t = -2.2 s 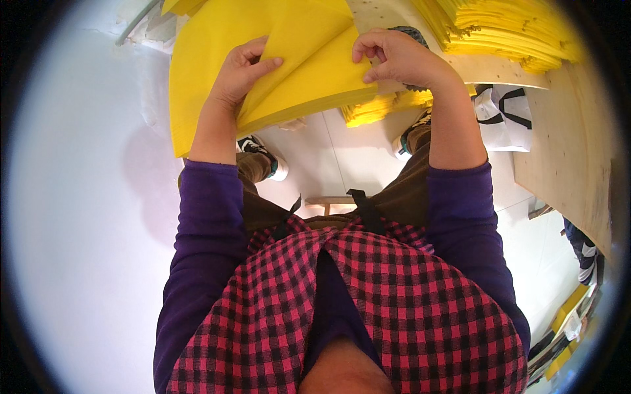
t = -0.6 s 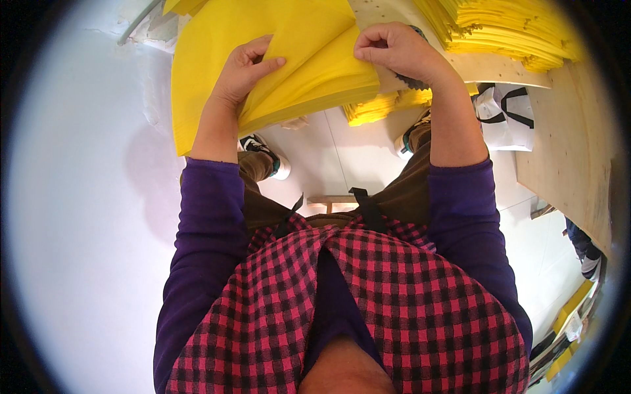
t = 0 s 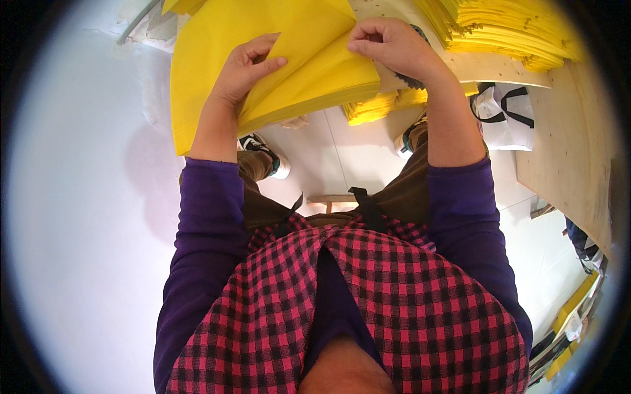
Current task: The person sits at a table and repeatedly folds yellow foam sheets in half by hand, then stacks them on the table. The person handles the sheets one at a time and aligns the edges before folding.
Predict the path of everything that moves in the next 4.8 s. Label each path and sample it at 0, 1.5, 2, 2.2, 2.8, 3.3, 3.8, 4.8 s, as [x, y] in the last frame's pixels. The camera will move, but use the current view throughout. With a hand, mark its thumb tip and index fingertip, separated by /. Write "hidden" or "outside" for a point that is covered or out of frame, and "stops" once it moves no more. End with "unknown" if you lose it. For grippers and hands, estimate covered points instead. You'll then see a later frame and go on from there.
right hand: [351, 46]/[356, 46] [354, 50]/[357, 48] [342, 32]/[345, 34] [344, 32]/[347, 32] [339, 29]/[342, 38] [336, 22]/[336, 30] [336, 18]/[334, 25] [333, 37]/[333, 11]

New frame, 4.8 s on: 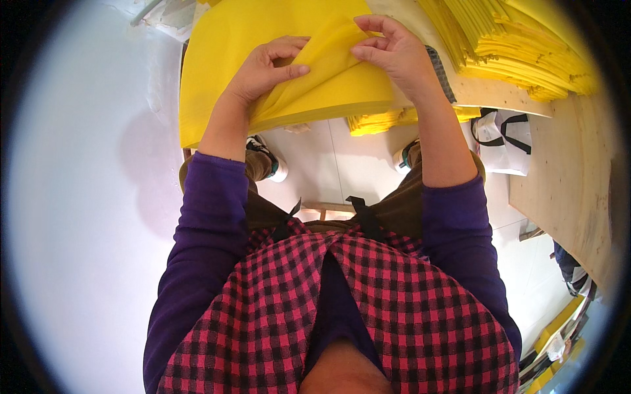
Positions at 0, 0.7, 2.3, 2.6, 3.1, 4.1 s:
bunch of yellow sheets: [282, 35] [308, 19] [285, 29] [286, 42] [280, 44] [262, 52]
left hand: [307, 72]/[315, 53] [300, 72]/[307, 62] [312, 82]/[320, 61] [318, 111]/[319, 64] [264, 104]/[268, 77] [188, 118]/[193, 105]
right hand: [355, 48]/[358, 23] [343, 46]/[347, 27] [357, 64]/[361, 15] [369, 73]/[358, 60] [365, 59]/[363, 54] [383, 60]/[375, 55]

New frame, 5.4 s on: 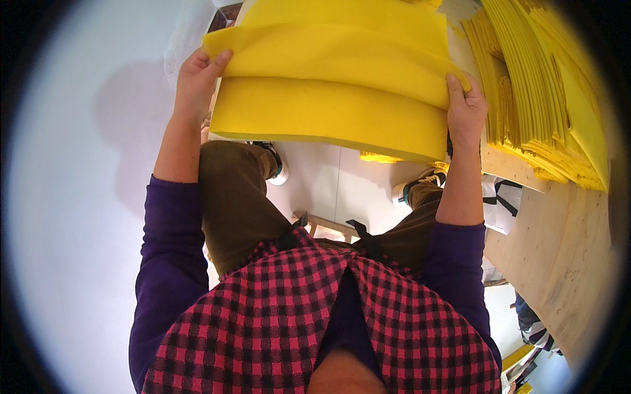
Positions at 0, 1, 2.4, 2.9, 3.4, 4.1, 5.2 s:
left hand: [228, 53]/[232, 41] [223, 74]/[211, 48] [231, 70]/[225, 47] [235, 70]/[227, 49] [323, 85]/[331, 53] unknown
right hand: [449, 74]/[446, 68] [445, 75]/[448, 72] [332, 116]/[345, 71] [363, 99]/[389, 64] [382, 96]/[408, 67] [363, 89]/[395, 59] [459, 119]/[440, 115]

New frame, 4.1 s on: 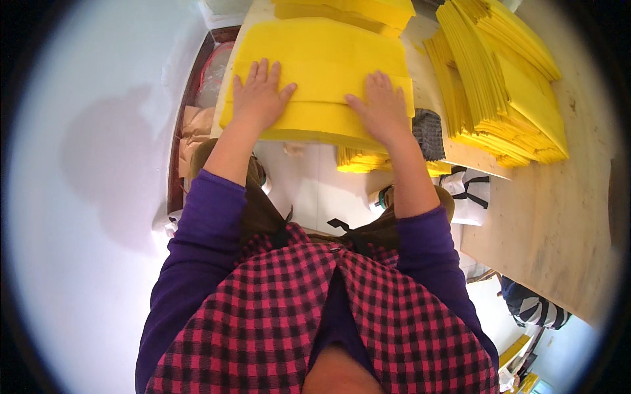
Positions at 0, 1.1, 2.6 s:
right hand: [343, 98]/[367, 74] [421, 116]/[405, 117] [419, 85]/[410, 89]

